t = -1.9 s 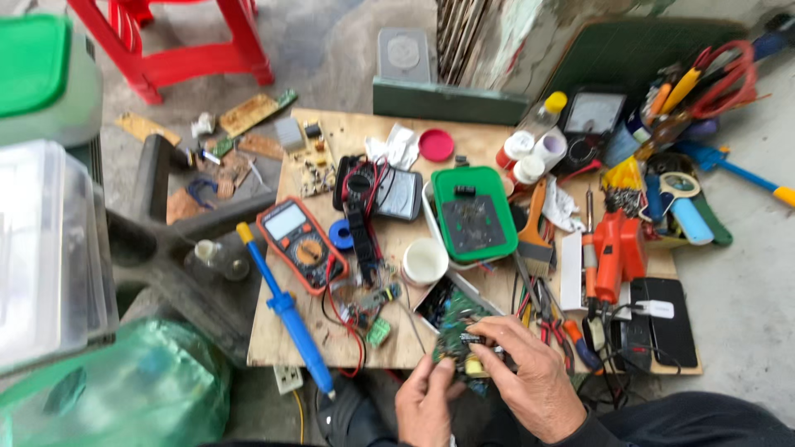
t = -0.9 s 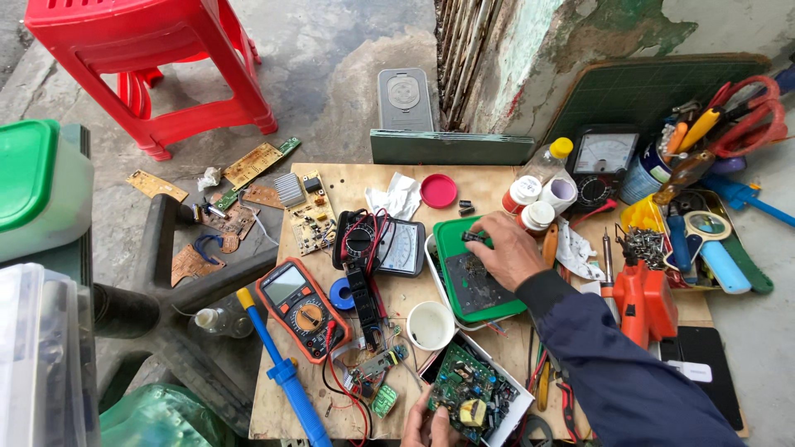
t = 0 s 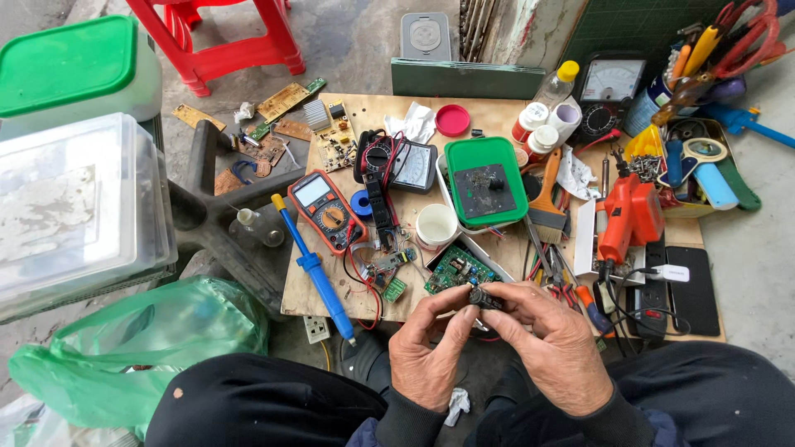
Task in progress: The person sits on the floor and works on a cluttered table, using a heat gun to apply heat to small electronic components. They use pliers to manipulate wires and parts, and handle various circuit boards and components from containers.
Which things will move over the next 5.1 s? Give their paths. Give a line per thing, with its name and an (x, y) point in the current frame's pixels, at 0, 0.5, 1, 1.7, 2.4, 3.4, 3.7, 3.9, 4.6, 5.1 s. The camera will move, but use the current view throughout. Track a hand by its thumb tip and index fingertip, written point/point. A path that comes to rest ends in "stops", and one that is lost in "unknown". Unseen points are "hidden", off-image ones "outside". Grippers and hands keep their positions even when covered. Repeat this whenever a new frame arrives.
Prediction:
black cylindrical capacitor: (486, 299) (487, 311) (486, 311) (485, 306) (485, 300) (466, 225) (466, 252) (469, 261) stops
black cylindrical capacitor: (494, 184) (494, 184) (494, 184) (494, 184) (494, 184) (501, 184) (503, 231) (499, 243) (489, 248) (488, 252)
left hand: (471, 313)/(467, 291) (473, 322)/(466, 307) (472, 323)/(466, 310) (474, 318)/(462, 289) (475, 304)/(473, 284) (469, 231)/(464, 220) (472, 256)/(467, 244) (475, 267)/(469, 251) (476, 272)/(467, 257) (472, 273)/(466, 260)
right hand: (487, 320)/(482, 291) (489, 329)/(484, 301) (485, 332)/(483, 304) (485, 327)/(486, 299) (486, 317)/(485, 292) (495, 191)/(497, 180) (513, 233)/(505, 225) (512, 233)/(494, 230) (504, 242)/(487, 232) (503, 245)/(490, 238)

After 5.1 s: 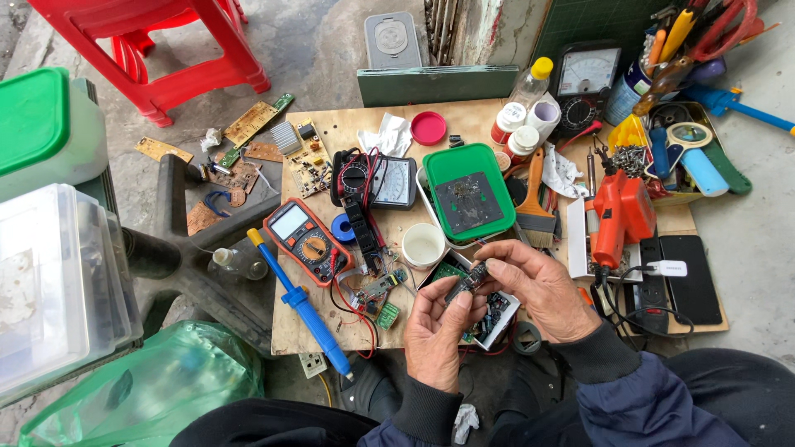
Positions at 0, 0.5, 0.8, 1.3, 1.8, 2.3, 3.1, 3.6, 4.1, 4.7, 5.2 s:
green plastic lid with dark pad: (468, 191) (468, 191) (468, 191) (468, 191) (468, 191) (468, 191) (468, 191) (468, 191) (469, 193) (432, 155) (369, 175)
black cylindrical capacitor: (478, 273) (478, 275) (478, 275) (477, 274) (483, 265) (490, 258) (509, 266) hidden hidden hidden hidden
left hand: (464, 298)/(457, 282) (467, 300)/(457, 283) (466, 300)/(457, 283) (465, 299)/(457, 284) (469, 302)/(459, 283) (452, 292)/(455, 282) (442, 292)/(454, 280) (422, 265)/(440, 259) (448, 196)/(429, 197) (405, 169)/(395, 177) (344, 186)/(331, 191)
right hand: (493, 266)/(478, 258) (492, 267)/(480, 260) (492, 268)/(479, 260) (491, 267)/(479, 261) (498, 260)/(486, 250) (502, 256)/(494, 248) (513, 247)/(498, 257) (500, 190)/(516, 193) (504, 196)/(512, 206) (481, 159)/(474, 178) (479, 199)/(477, 190)

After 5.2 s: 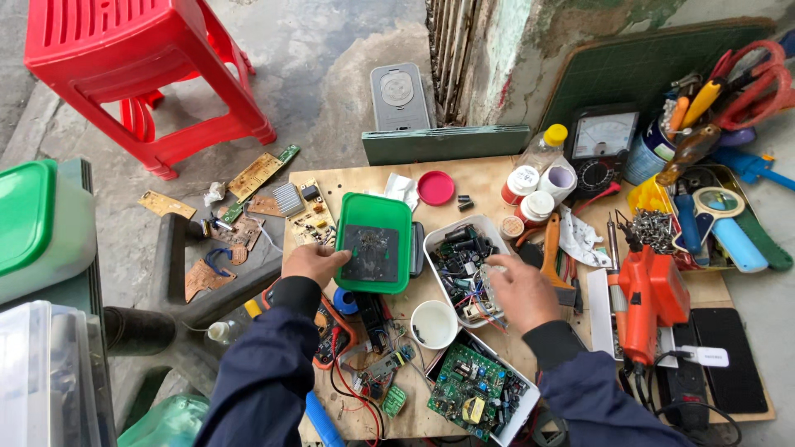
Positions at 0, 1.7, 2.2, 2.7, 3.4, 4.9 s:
black capacitor with grey stripe: hidden hidden (481, 248) (488, 250) (500, 263) (492, 316)
right hand: (488, 275)/(486, 262) (493, 264)/(493, 255) (477, 253)/(486, 245) (496, 255)/(497, 257) (510, 256)/(501, 253) (519, 252)/(498, 261)

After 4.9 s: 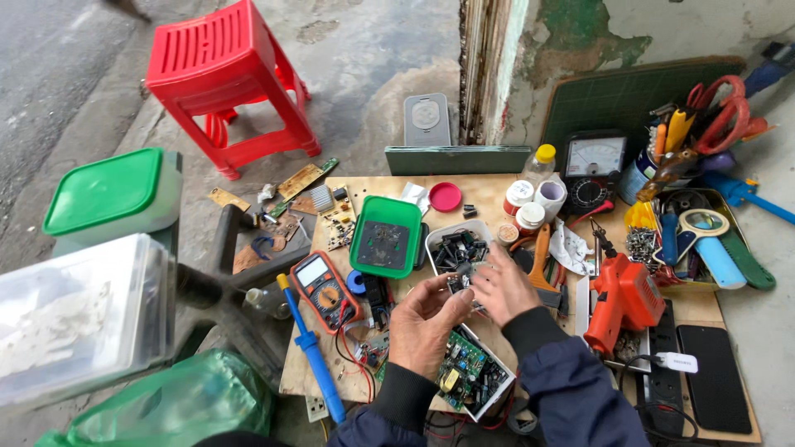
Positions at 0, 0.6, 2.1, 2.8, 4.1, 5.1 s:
orange soldering gun: (622, 298) (622, 298) (605, 390) (593, 392) (551, 381) (558, 388)
black capacitor with grey stripe: (457, 283) (472, 305) (432, 325) (441, 332) (447, 334) (441, 338)
left hand: (468, 296)/(457, 279) (479, 323)/(477, 289) (436, 340)/(435, 307) (451, 345)/(442, 323) (457, 343)/(449, 335) (450, 350)/(441, 333)
right hand: (496, 243)/(487, 256) (639, 328)/(635, 323) (548, 393)/(554, 383) (559, 410)/(536, 394) (518, 397)/(519, 406) (528, 402)/(526, 416)

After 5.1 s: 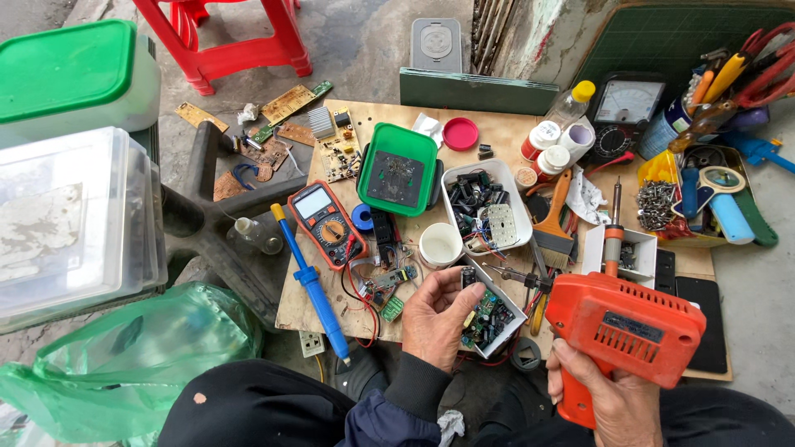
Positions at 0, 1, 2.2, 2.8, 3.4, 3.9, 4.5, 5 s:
orange soldering gun: (624, 328) (604, 325) (659, 260) (645, 240) stops
red and black handled pliers: (570, 324) (570, 324) (570, 324) (570, 324) (573, 320) (601, 373) (499, 396) (473, 371)
black capacitor with grey stripe: (468, 277) (467, 282) (508, 292) (495, 293) (480, 293) (483, 292) (452, 294) (443, 297)
left hand: (480, 290)/(467, 273) (480, 289)/(463, 278) (511, 306)/(507, 286) (448, 285)/(448, 263) (482, 304)/(475, 268) (478, 301)/(477, 269) (432, 286)/(466, 269) (427, 288)/(457, 273)
right hand: (563, 342)/(556, 355) (549, 342)/(546, 358) (680, 249)/(645, 274) (692, 277)/(688, 273) (559, 325)/(580, 328) (589, 364)/(565, 331) (500, 419)/(476, 381) (485, 403)/(464, 379)

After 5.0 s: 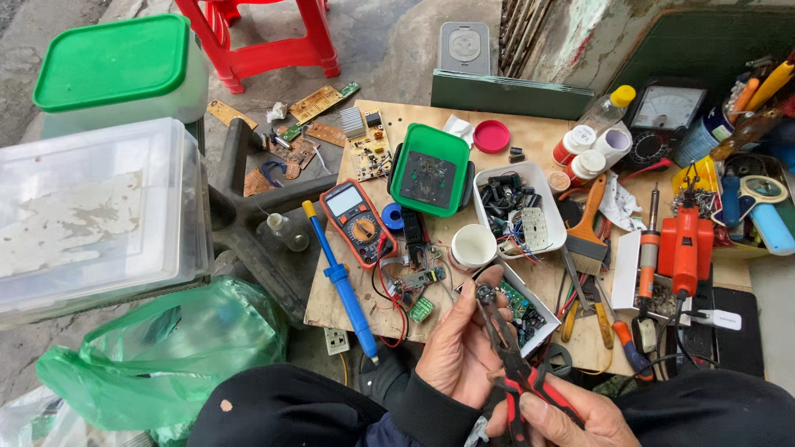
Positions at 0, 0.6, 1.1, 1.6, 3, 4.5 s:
red and black handled pliers: (519, 370) (525, 377) (529, 383) (544, 388) (553, 384) (555, 377)
black capacitor with grey stripe: (486, 296) (488, 299) (494, 305) (496, 302) (508, 307) (502, 298)
left hand: (470, 286)/(499, 272) (471, 291)/(501, 272) (481, 299)/(508, 276) (483, 298)/(503, 277) (497, 303)/(518, 285) (492, 298)/(505, 277)
right hand: (525, 405)/(500, 381) (527, 409)/(501, 392) (526, 411)/(504, 403) (543, 419)/(512, 396) (546, 404)/(521, 391) (559, 404)/(528, 381)

